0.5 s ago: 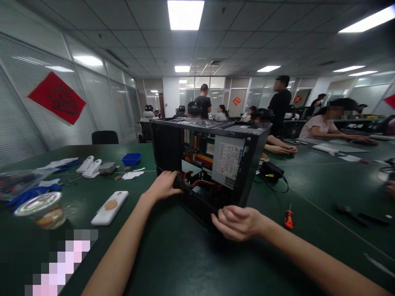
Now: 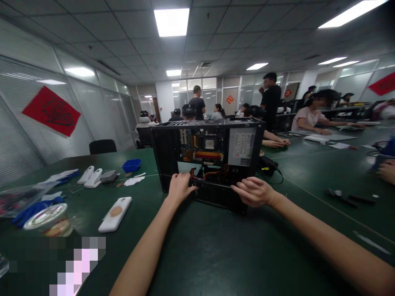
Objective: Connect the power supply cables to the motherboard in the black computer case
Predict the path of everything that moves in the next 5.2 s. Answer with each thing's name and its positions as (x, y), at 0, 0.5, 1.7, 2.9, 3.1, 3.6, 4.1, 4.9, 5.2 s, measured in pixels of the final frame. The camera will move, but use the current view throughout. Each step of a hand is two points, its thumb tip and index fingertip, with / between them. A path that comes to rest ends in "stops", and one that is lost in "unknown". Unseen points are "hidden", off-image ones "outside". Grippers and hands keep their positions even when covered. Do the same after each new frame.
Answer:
multicolored power cable bundle with black connector: (209, 174) (209, 174) (209, 174) (204, 176) (195, 180) (200, 166) (207, 169) stops
left hand: (197, 188)/(190, 180) (201, 187)/(195, 184) (203, 188)/(195, 186) (204, 192)/(198, 192) (201, 188)/(196, 190) (201, 176)/(196, 159) (205, 165)/(204, 153) (206, 167)/(204, 156) (205, 166)/(204, 157)
right hand: (238, 196)/(230, 190) (225, 182)/(232, 183) (224, 185)/(232, 186) (205, 183)/(205, 181) (197, 182)/(199, 183) (201, 167)/(203, 171) (205, 165)/(208, 179) (206, 156)/(205, 177) (209, 153)/(206, 176)

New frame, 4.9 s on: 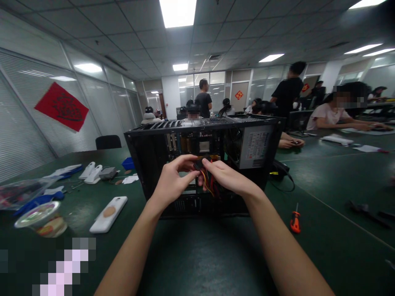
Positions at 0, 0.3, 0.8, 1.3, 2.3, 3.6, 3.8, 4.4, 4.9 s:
multicolored power cable bundle with black connector: (204, 174) (207, 173) (207, 180) (205, 178) (203, 177) (204, 179) (201, 177) (197, 168) (200, 166)
left hand: (200, 173)/(199, 159) (200, 172)/(199, 161) (203, 185)/(203, 159) (205, 191)/(205, 169) (208, 189)/(204, 169) (212, 194)/(211, 170) (210, 192)/(209, 169) (200, 177)/(198, 157) (202, 172)/(202, 164)
right hand: (201, 160)/(200, 184) (204, 157)/(201, 183) (202, 168)/(200, 193) (201, 182)/(204, 188) (204, 185)/(201, 186) (205, 190)/(202, 188) (203, 186)/(200, 184) (199, 178)/(191, 160) (202, 172)/(196, 154)

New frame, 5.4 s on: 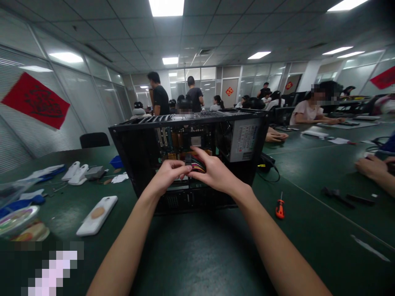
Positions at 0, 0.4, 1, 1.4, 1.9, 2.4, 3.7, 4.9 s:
multicolored power cable bundle with black connector: (194, 164) (194, 164) (195, 161) (194, 162) (188, 157) (191, 157) (197, 172) (198, 173)
left hand: (192, 167)/(185, 177) (193, 167)/(187, 173) (190, 159)/(184, 168) (189, 161)/(187, 167) (184, 156)/(183, 162) (186, 156)/(181, 165) (188, 162)/(190, 162) (191, 167)/(193, 165)
right hand: (189, 174)/(187, 150) (189, 169)/(186, 152) (189, 164)/(193, 149) (189, 164)/(192, 155) (182, 158)/(187, 147) (185, 157)/(190, 144) (207, 166)/(202, 163) (208, 168)/(207, 169)

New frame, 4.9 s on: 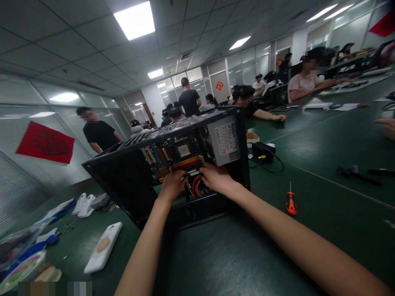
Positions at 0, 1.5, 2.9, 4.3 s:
right hand: (202, 176)/(202, 176) (202, 177)/(202, 176) (195, 176)/(192, 176) (195, 176)/(194, 172)

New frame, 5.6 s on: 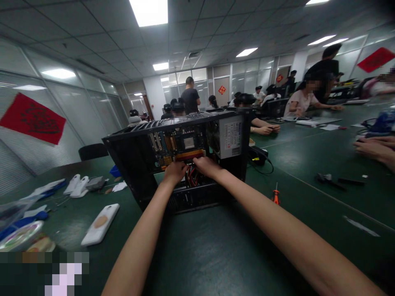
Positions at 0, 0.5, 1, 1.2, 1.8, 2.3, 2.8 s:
left hand: (189, 166)/(187, 169) (189, 166)/(187, 169) (188, 165)/(186, 169) (188, 165)/(187, 170) (189, 166)/(188, 169) (189, 165)/(188, 168) (186, 192)/(187, 190)
right hand: (197, 165)/(196, 164) (199, 164)/(200, 166) (200, 165)/(200, 166) (200, 164)/(199, 167) (200, 164)/(199, 167) (198, 164)/(198, 166) (220, 183)/(227, 182)

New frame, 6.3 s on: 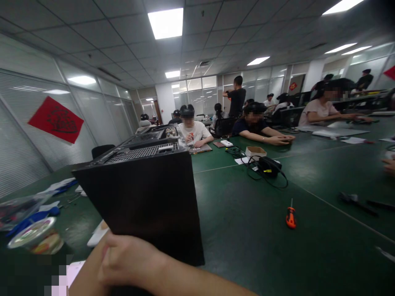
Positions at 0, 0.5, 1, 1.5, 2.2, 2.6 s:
black computer case: (148, 201) (146, 201) (187, 171) stops
right hand: (103, 262)/(113, 262) (113, 259)/(126, 266) (184, 237)/(194, 230) (204, 216)/(202, 208) (217, 193)/(221, 190) (215, 193)/(222, 193)

